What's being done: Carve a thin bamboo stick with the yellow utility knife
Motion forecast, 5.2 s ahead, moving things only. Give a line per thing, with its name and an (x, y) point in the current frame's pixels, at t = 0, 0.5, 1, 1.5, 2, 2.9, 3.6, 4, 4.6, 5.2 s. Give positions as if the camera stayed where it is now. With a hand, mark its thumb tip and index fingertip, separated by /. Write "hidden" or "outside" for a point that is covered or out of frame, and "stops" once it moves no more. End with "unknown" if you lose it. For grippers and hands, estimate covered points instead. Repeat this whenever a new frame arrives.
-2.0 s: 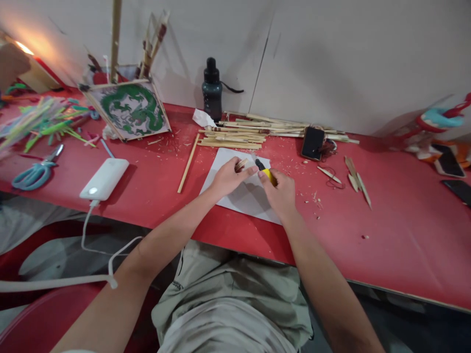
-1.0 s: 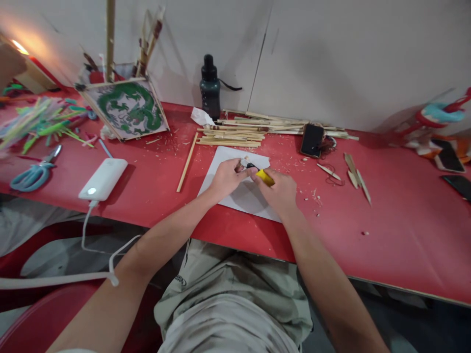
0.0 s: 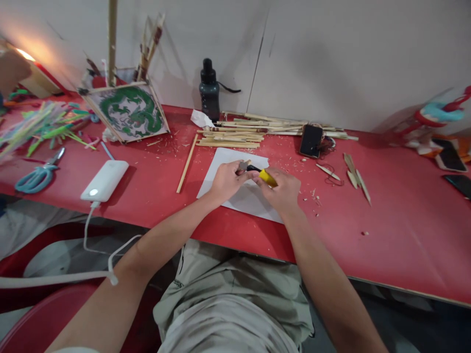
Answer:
yellow utility knife: (264, 176) (259, 174) (261, 174) (259, 174) (263, 175) (264, 176) (263, 174) (251, 157) (258, 146) (288, 107)
short thin bamboo stick: (243, 166) (241, 165) (241, 165) (242, 165) (245, 167) (246, 166) (245, 175) (235, 162) (223, 157) (255, 106)
left hand: (260, 170)/(241, 177) (259, 167)/(242, 176) (260, 167)/(239, 175) (257, 167)/(238, 173) (260, 173)/(244, 174) (255, 172)/(248, 175) (254, 168)/(249, 174) (240, 156)/(232, 162) (229, 152)/(222, 159) (258, 106)/(257, 117)
right hand: (254, 176)/(260, 172) (251, 175)/(255, 177) (251, 174)/(258, 174) (250, 174)/(257, 176) (254, 173)/(261, 180) (254, 172)/(266, 184) (253, 170)/(264, 182) (238, 156)/(252, 162) (245, 144)/(257, 156) (281, 101)/(292, 123)

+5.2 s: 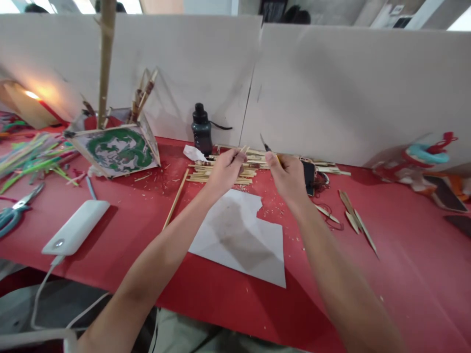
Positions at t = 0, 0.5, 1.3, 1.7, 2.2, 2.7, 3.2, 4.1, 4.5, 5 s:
yellow utility knife: (274, 157) (267, 163) (268, 167) (263, 168) (284, 159) (268, 163) (271, 163) (270, 162) (270, 166) (267, 164)
short thin bamboo stick: (241, 153) (241, 149) (251, 150) (245, 161) (251, 153) (248, 150) (251, 150) (253, 154) (252, 146) (248, 153)
left hand: (244, 153)/(244, 163) (241, 151)/(241, 165) (253, 150)/(246, 170) (246, 161)/(243, 169) (248, 153)/(245, 166) (249, 149)/(248, 167) (255, 151)/(249, 171) (258, 153)/(251, 173) (255, 147)/(248, 169) (249, 159)/(246, 168)
right hand: (267, 153)/(280, 172) (256, 160)/(274, 177) (257, 165)/(275, 180) (252, 166)/(268, 179) (269, 157)/(281, 174) (258, 162)/(277, 179) (258, 163)/(278, 178) (258, 162)/(275, 179) (258, 165)/(278, 181) (255, 161)/(272, 179)

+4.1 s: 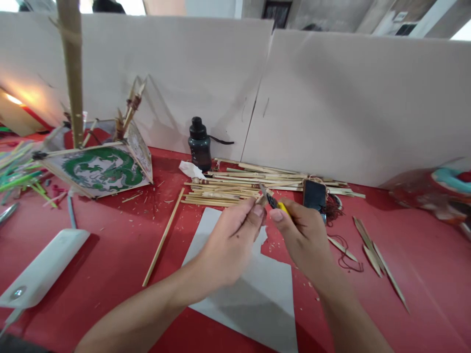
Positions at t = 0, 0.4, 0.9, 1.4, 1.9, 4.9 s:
yellow utility knife: (281, 207) (282, 214) (276, 205) (286, 197) (281, 212) (321, 343)
short thin bamboo stick: (260, 199) (260, 193) (253, 195) (253, 196) (248, 205) (209, 254)
left hand: (267, 201)/(257, 223) (264, 198)/(253, 223) (254, 202)/(250, 217) (249, 199)/(252, 213) (256, 204)/(254, 215) (219, 251)/(217, 262)
right hand: (266, 208)/(288, 228) (267, 215)/(291, 234) (261, 204)/(281, 221) (276, 196)/(296, 217) (265, 214)/(286, 230) (282, 324)/(293, 331)

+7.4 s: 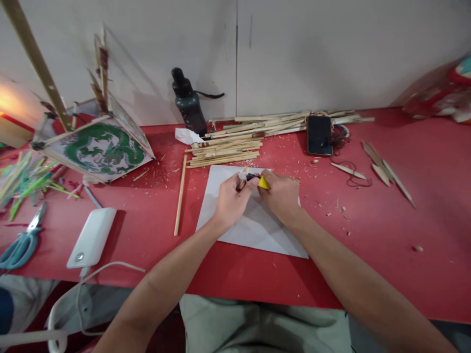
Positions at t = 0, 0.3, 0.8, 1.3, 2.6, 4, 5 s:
left hand: (258, 177)/(243, 191) (257, 175)/(236, 191) (253, 177)/(248, 181) (248, 174)/(248, 178) (249, 174)/(244, 182) (256, 173)/(242, 187) (258, 176)/(240, 190)
right hand: (259, 181)/(260, 179) (257, 176)/(258, 176) (259, 183)/(260, 178) (249, 181)/(258, 177) (249, 182)/(260, 188) (251, 179)/(262, 180) (253, 178)/(265, 183)

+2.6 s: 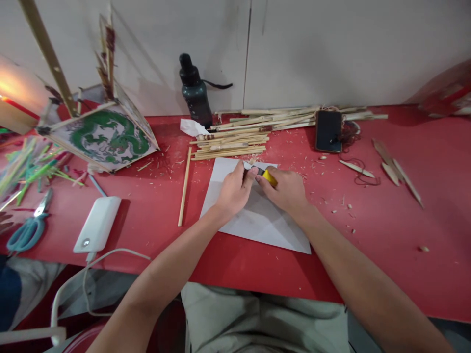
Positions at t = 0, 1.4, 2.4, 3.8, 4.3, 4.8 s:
left hand: (257, 167)/(251, 175) (264, 166)/(248, 180) (267, 169)/(246, 183) (264, 169)/(244, 183) (262, 168)/(249, 185) (263, 170)/(251, 187)

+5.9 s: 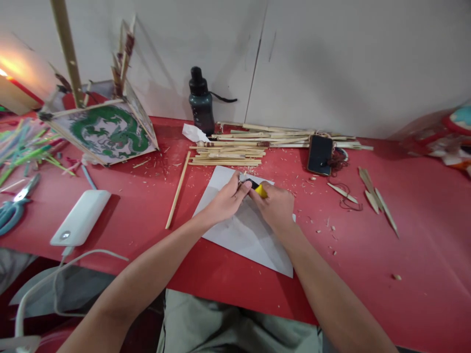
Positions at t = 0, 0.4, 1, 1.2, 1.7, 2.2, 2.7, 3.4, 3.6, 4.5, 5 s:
left hand: (251, 181)/(249, 183) (251, 182)/(243, 184) (251, 181)/(233, 188) (252, 181)/(235, 188) (258, 186)/(241, 189) (255, 182)/(235, 191) (256, 183)/(242, 187) (255, 182)/(239, 192) (254, 182)/(241, 192) (253, 180)/(231, 190) (256, 185)/(240, 194)

